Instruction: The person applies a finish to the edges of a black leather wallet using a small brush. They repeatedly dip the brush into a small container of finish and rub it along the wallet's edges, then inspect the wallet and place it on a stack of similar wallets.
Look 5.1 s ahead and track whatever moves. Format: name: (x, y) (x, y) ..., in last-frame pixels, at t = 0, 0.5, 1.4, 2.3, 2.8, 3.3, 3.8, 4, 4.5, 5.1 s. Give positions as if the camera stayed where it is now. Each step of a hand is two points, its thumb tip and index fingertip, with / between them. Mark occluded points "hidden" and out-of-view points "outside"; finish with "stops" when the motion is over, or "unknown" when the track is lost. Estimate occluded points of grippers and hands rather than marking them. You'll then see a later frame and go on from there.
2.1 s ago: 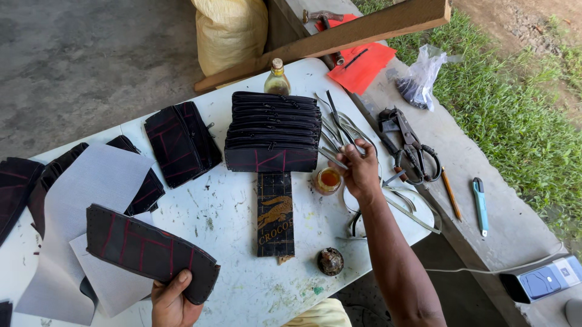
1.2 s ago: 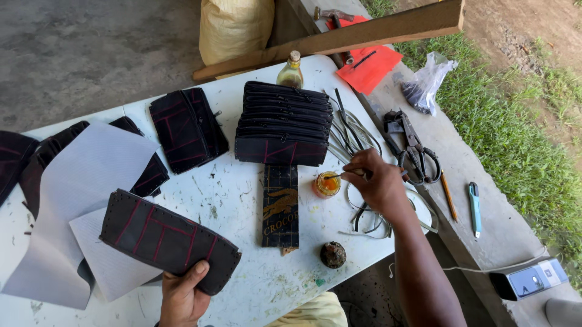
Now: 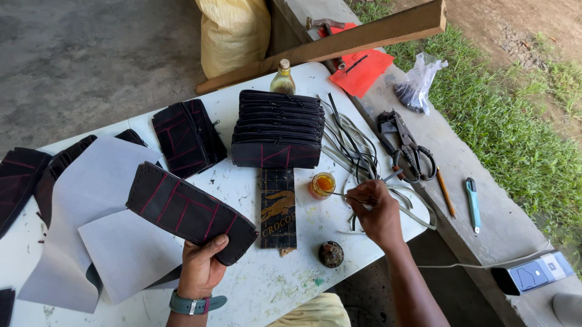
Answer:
black leather wallet with red stitching: (191, 213) (197, 212) (237, 221) (222, 237) (259, 274) (260, 279) (254, 270) (254, 272) (248, 243) (255, 271)
small wooden-handled brush: (349, 197) (351, 212) (291, 244) (346, 213) (312, 252) (309, 252) (321, 263) (312, 269) (297, 256) (297, 234)
left hand: (222, 239)/(212, 216) (230, 240)/(220, 214) (250, 248)/(252, 235) (229, 252)/(228, 226) (252, 280)/(262, 251) (254, 283)/(263, 260) (239, 276)/(244, 263) (239, 276)/(244, 262) (250, 249)/(250, 225) (257, 271)/(263, 244)
right hand: (350, 201)/(360, 190) (353, 215)/(369, 187) (305, 244)/(322, 223) (347, 214)/(368, 188) (323, 239)/(346, 207) (322, 236)/(343, 207) (335, 255)/(348, 225) (326, 262)/(333, 236) (311, 252)/(321, 226) (315, 235)/(326, 209)

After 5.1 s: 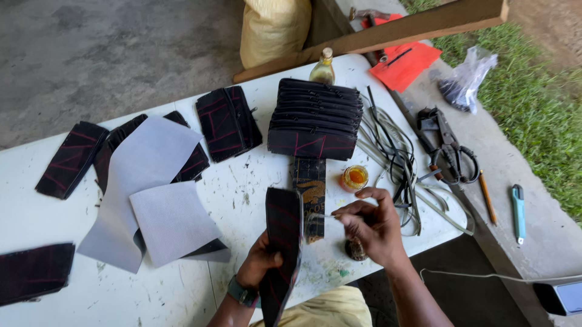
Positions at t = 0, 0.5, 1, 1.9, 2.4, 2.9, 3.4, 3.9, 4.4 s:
black leather wallet with red stitching: (282, 254) (256, 244) (256, 231) (302, 219) stops
small wooden-handled brush: (333, 217) (363, 215) (370, 211) stops
left hand: (284, 254)/(291, 230) (252, 242)/(257, 224) (259, 238)/(258, 217) (295, 226)/(298, 202) (285, 224)/(294, 200) (281, 229)/(294, 201) stops
right hand: (347, 225)/(359, 201) (366, 216)/(374, 202) (355, 199)/(363, 177) (338, 255)/(334, 199) (328, 266)/(318, 218) (314, 272)/(310, 225) (321, 253)/(311, 223) (319, 259)/(311, 225) (319, 263)/(306, 235)

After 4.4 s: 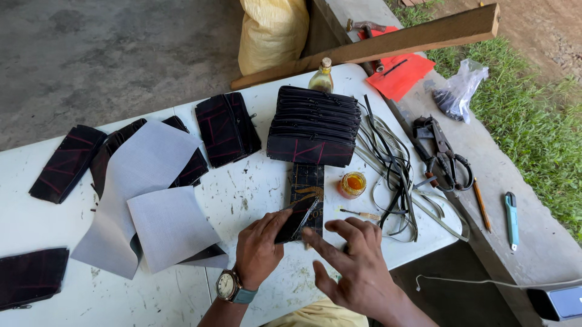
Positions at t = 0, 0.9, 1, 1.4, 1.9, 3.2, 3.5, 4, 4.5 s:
black leather wallet with red stitching: (295, 221) (297, 221) (297, 219) (296, 230) (266, 237) (289, 246) (290, 244) (287, 246) (286, 248)
left hand: (275, 236)/(286, 208) (276, 236)/(288, 207) (277, 237)/(288, 208) (278, 239)/(286, 213) (251, 228)/(245, 207) (290, 248)/(291, 218) (291, 244)/(296, 219) (289, 245)/(295, 218) (289, 238)/(298, 213)
right hand: (315, 267)/(302, 239) (320, 273)/(302, 251) (321, 273)/(306, 247) (322, 253)/(306, 222) (354, 200)/(359, 182) (347, 251)/(335, 204) (329, 263)/(316, 222) (329, 251)/(325, 201) (322, 274)/(303, 251)

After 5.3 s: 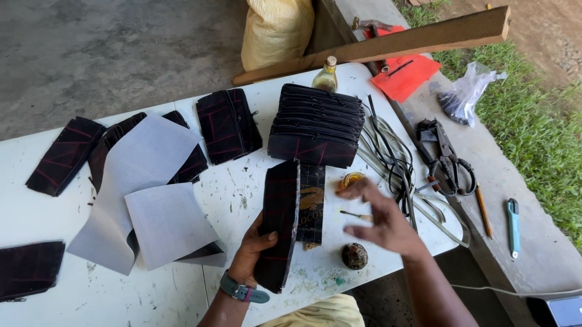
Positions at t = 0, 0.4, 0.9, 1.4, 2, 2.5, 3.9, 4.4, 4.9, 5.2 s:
black leather wallet with red stitching: (278, 225) (279, 214) (279, 214) (283, 227) (280, 220) (280, 233) (232, 225) (259, 214) (267, 216) (266, 217)
left hand: (278, 235)/(280, 204) (278, 226)/(283, 202) (278, 224)/(282, 200) (282, 235)/(287, 209) (279, 229)/(285, 204) (278, 242)/(281, 212) (243, 243)/(242, 223) (260, 225)/(260, 224) (269, 225)/(269, 227) (271, 223)/(268, 226)
right hand: (341, 236)/(338, 198) (305, 304)/(286, 250) (310, 292)/(282, 274) (318, 260)/(298, 239) (307, 303)/(283, 275) (316, 278)/(286, 258) (352, 202)/(359, 184) (351, 243)/(348, 207) (316, 269)/(302, 229) (306, 272)/(295, 235)

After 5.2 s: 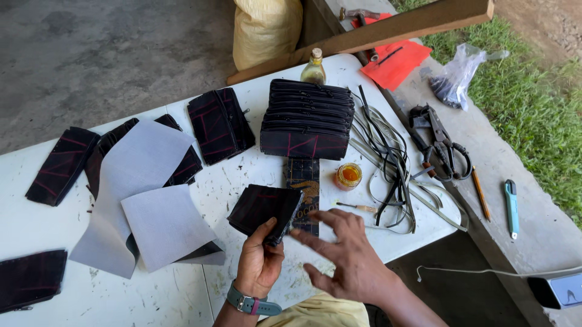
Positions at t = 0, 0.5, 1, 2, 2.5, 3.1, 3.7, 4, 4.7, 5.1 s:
black leather wallet with red stitching: (266, 213) (262, 211) (258, 210) (218, 272) (218, 292) (214, 292) (195, 296) (195, 297) (191, 292) (198, 272)
left hand: (270, 218)/(268, 221) (269, 215)/(269, 217) (268, 217)/(267, 218) (208, 281)/(233, 258) (210, 279)/(227, 289) (202, 288)/(225, 286) (206, 287)/(210, 288) (219, 274)/(213, 290) (205, 254)/(205, 277) (190, 256)/(215, 256)
right hand: (304, 264)/(290, 229) (300, 257)/(282, 224) (304, 259)/(283, 239) (360, 190)/(358, 176) (371, 279)/(307, 242) (329, 297)/(300, 255) (329, 315)/(313, 290) (312, 295)/(295, 258) (309, 316)/(296, 296) (342, 242)/(348, 219)

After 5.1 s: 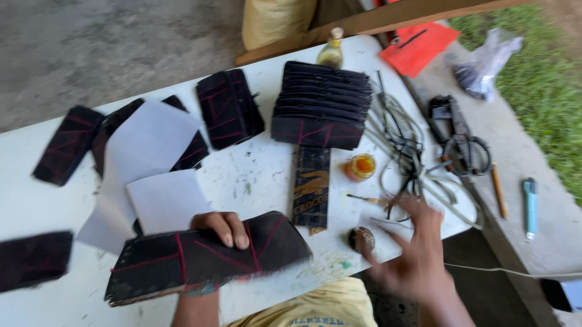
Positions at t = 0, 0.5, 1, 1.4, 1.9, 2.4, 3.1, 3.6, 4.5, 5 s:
black leather wallet with red stitching: (209, 257) (275, 241) (285, 243) (299, 251) (299, 253) (293, 248) (277, 243) (283, 247) (274, 241) (263, 230)
left hand: (201, 241)/(226, 242) (273, 289)/(265, 255) (279, 271)/(278, 259) (293, 280)/(296, 273) (293, 283)/(296, 274) (293, 288)/(289, 256) (286, 275)/(282, 265) (289, 276)/(287, 265) (289, 284)/(272, 252) (273, 248)/(264, 230)
right hand: (356, 235)/(364, 212) (357, 187)/(367, 171) (360, 187)/(364, 169) (365, 242)/(339, 200) (349, 242)/(331, 215) (344, 259)/(327, 220) (363, 181)/(364, 163) (341, 253)/(308, 211) (342, 273)/(320, 231) (371, 183)/(371, 166)

